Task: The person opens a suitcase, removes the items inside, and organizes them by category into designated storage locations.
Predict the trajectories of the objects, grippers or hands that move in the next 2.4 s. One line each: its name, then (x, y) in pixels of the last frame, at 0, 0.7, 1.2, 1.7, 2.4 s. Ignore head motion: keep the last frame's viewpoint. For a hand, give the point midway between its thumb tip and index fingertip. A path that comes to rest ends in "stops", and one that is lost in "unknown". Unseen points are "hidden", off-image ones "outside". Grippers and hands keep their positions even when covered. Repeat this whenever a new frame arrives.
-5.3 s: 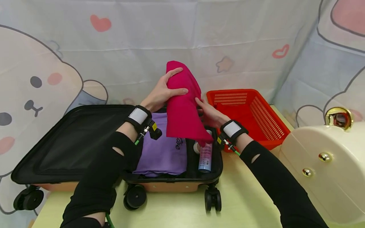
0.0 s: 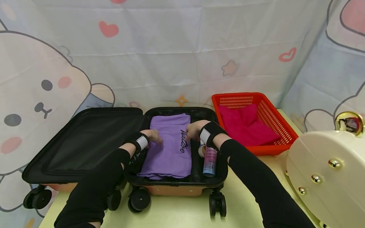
purple folded shirt with lettering: (168, 147) (168, 147) (169, 144) (170, 131) hidden
left hand: (164, 138) (165, 140) (170, 131) (176, 116) unknown
right hand: (189, 139) (181, 136) (183, 134) (183, 127) unknown

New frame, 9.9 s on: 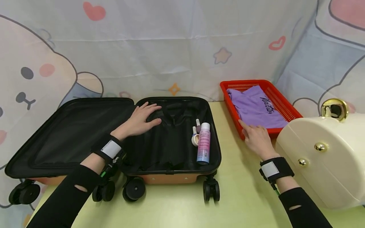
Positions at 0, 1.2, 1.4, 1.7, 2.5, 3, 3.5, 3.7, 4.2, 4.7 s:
cream cosmetics case with gold knobs: (325, 160) (325, 160) (321, 160) (318, 160) (306, 161) (302, 162) (301, 160) (296, 160) (284, 160) (282, 160)

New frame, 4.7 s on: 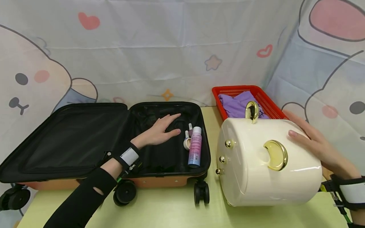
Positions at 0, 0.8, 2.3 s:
left hand: (181, 122) (200, 132) (221, 146)
right hand: (280, 122) (274, 121) (239, 112)

